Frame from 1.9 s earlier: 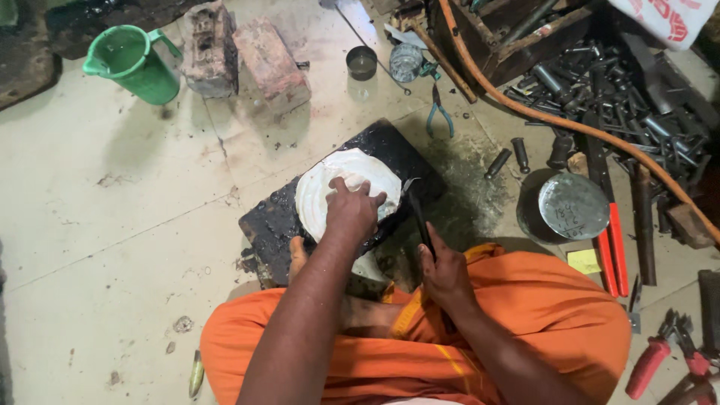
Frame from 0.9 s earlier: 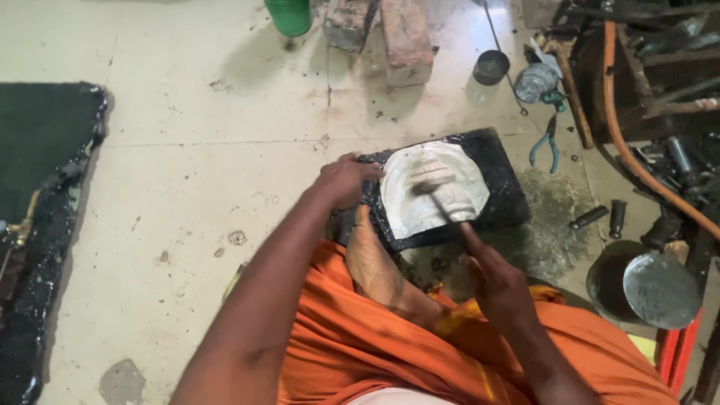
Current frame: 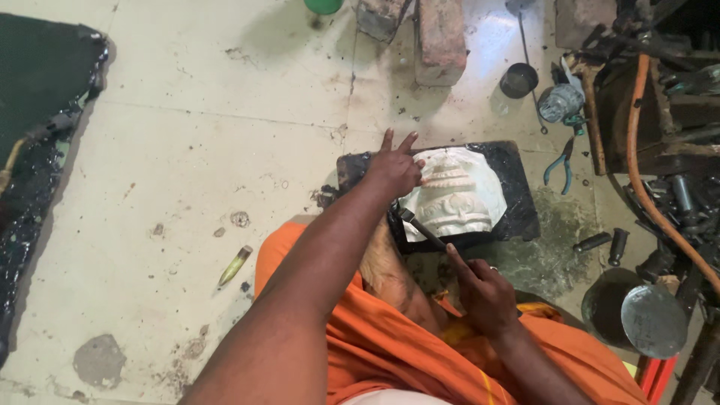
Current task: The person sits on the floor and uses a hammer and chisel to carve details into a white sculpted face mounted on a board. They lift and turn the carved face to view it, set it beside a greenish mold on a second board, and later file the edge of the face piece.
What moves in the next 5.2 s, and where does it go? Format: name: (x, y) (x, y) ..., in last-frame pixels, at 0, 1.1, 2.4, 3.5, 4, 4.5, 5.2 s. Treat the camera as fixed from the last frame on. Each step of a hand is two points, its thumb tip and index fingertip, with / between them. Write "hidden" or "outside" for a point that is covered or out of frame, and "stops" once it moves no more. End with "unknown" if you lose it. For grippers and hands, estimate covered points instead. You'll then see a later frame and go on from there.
embossed silvery-white face sheet: (453, 194) (449, 194) (538, 237) (514, 198) (532, 190) (553, 238) (552, 238)
small dark-handled hammer: (441, 245) (554, 302) hidden (507, 295) (604, 328) outside (676, 351)
left hand: (422, 183)/(412, 172) (403, 174)/(425, 155) (565, 200)/(555, 196) (485, 233)/(480, 206) (512, 232)/(510, 208) (536, 274)/(534, 248) (534, 273)/(530, 252)
right hand: (465, 273)/(450, 247) (568, 318)/(572, 304) (541, 296)/(566, 266) (521, 302)/(512, 289) (603, 357)/(606, 323) outside/(694, 399) (667, 370)/(692, 345)

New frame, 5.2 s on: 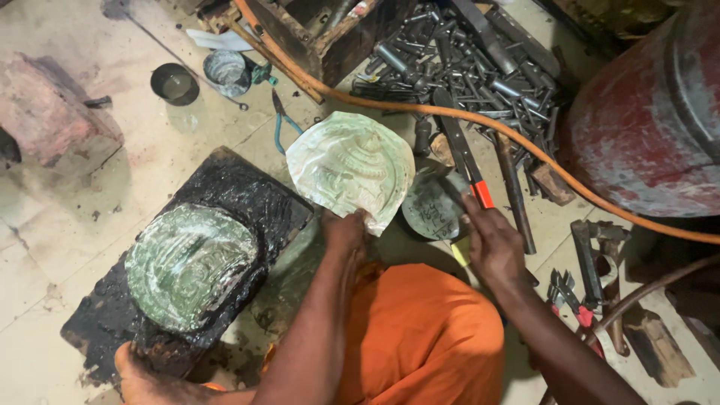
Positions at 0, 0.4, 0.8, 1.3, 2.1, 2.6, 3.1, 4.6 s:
small dark-handled hammer: (464, 205) (466, 203) (459, 201) (458, 204) (446, 213) (451, 218) (453, 222) (466, 197)
right hand: (473, 223)/(465, 193) (474, 214)/(465, 185) (467, 219)/(455, 186) (468, 219)/(455, 192) (470, 228)/(448, 203) (472, 236)/(454, 212) (469, 242)/(452, 218) (478, 210)/(470, 185)

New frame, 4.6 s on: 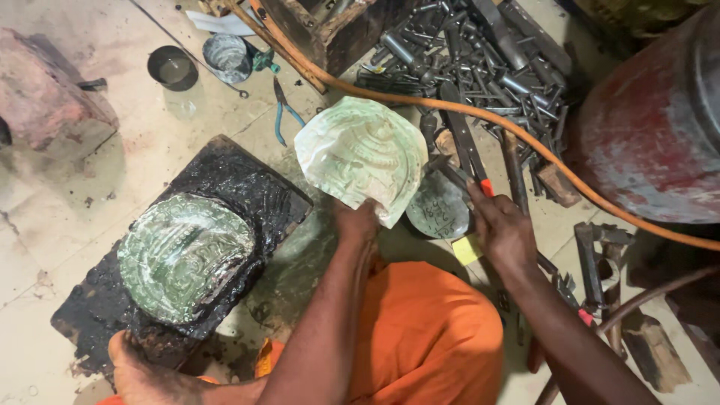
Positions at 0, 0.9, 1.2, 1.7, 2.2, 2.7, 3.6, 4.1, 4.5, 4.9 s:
embossed silvery-white face sheet: (362, 159) (333, 161) (298, 179) (322, 206) (310, 189) (342, 223) (337, 198) (354, 198) (359, 189) (359, 189)
small dark-handled hammer: (470, 196) (512, 282) (500, 284) (535, 381) (535, 381) (535, 381) (505, 307) (495, 282) (515, 282) (463, 209)
left hand: (372, 199)/(354, 182) (331, 206)/(316, 187) (297, 223)/(283, 214) (301, 236)/(296, 225) (278, 219)/(271, 203) (289, 194)/(305, 172) (321, 231)/(301, 207) (345, 235)/(315, 209) (352, 228)/(323, 214) (350, 227)/(317, 213)
right hand: (483, 209)/(475, 183) (513, 294)/(515, 273) (505, 295)/(508, 276) (475, 312)/(483, 286) (474, 311)/(481, 286) (448, 290)/(482, 255) (466, 260)/(459, 249) (493, 307)/(492, 281) (519, 300)/(527, 287) (466, 226)/(458, 192)

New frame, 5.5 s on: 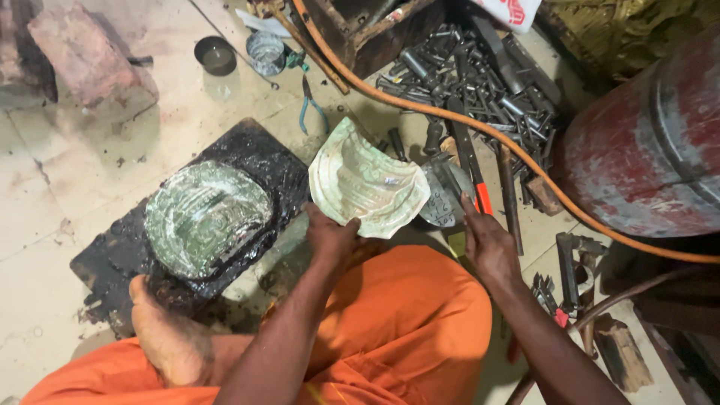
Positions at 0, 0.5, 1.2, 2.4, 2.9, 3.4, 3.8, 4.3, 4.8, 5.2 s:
embossed silvery-white face sheet: (367, 182) (366, 182) (366, 181) (360, 190) (360, 192) (363, 190) (361, 190) (360, 191) (356, 192) (346, 198)
small dark-handled hammer: (465, 205) (459, 217) (467, 210) (469, 215) (466, 220) (458, 222) (459, 223) (459, 226) (468, 223) (470, 222)
left hand: (355, 219)/(328, 205) (355, 219)/(326, 207) (356, 218)/(327, 207) (332, 222)/(316, 204) (331, 223)/(313, 203) (331, 219)/(314, 202) (330, 221)/(311, 204) (329, 222)/(312, 206) (337, 230)/(318, 208) (333, 231)/(313, 210)
right hand: (467, 225)/(462, 196) (474, 238)/(470, 210) (472, 231)/(468, 205) (475, 236)/(474, 206) (476, 245)/(471, 216) (473, 242)/(462, 214) (474, 245)/(462, 217) (475, 249)/(462, 221) (479, 245)/(474, 218) (482, 247)/(479, 217)

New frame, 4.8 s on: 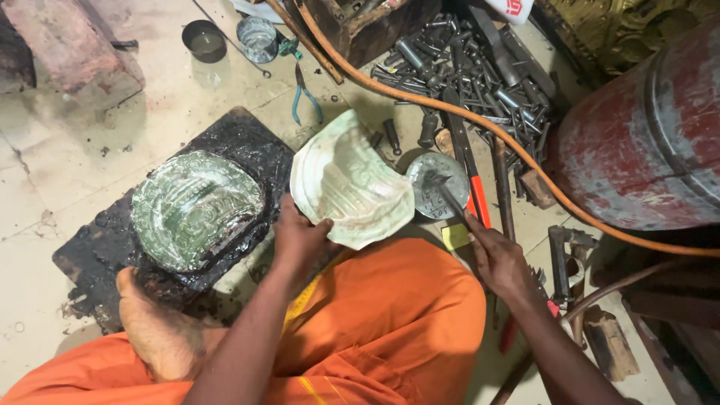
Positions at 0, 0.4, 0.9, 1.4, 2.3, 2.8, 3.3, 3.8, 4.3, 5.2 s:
embossed silvery-white face sheet: (350, 183) (339, 190) (355, 181) (357, 151) (361, 150) (370, 145) (371, 146) (372, 144) (371, 147) (367, 151)
small dark-handled hammer: (462, 216) (465, 215) (461, 213) (487, 230) (451, 205) (457, 207) (453, 210) (456, 206) (463, 201) (463, 191)
left hand: (330, 222)/(311, 200) (326, 223)/(306, 202) (343, 215)/(320, 199) (352, 189)/(327, 177) (358, 189)/(332, 175) (368, 186)/(338, 171) (367, 186)/(338, 172) (366, 184)/(338, 167) (361, 183)/(336, 166) (355, 183)/(331, 161)
right hand: (473, 238)/(469, 211) (475, 239)/(473, 210) (470, 235)/(467, 205) (493, 247)/(498, 222) (461, 227)/(457, 198) (469, 232)/(464, 200) (467, 233)/(459, 206) (470, 228)/(459, 203) (472, 224)/(466, 196) (474, 214)/(471, 186)

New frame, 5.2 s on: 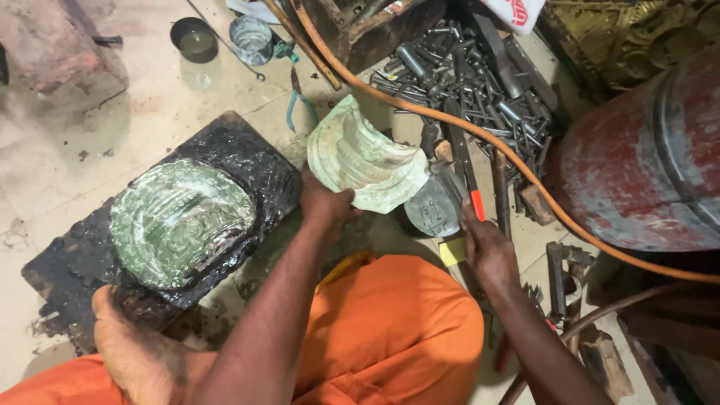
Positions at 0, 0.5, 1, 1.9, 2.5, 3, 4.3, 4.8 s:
embossed silvery-white face sheet: (364, 160) (365, 162) (367, 193) (366, 168) stops
small dark-handled hammer: (462, 205) (460, 214) (463, 216) (469, 230) (459, 226) (459, 228) (455, 225) (452, 227)
left hand: (351, 193)/(326, 169) (352, 198)/(324, 167) (335, 191)/(322, 176) (345, 192)/(327, 180) stops
right hand: (472, 229)/(471, 200) (468, 239)/(466, 212) (470, 240)/(467, 213) (473, 243)/(476, 215) (466, 247)/(462, 219) (468, 251)/(461, 225) (470, 245)/(466, 219) (467, 244)/(463, 218)

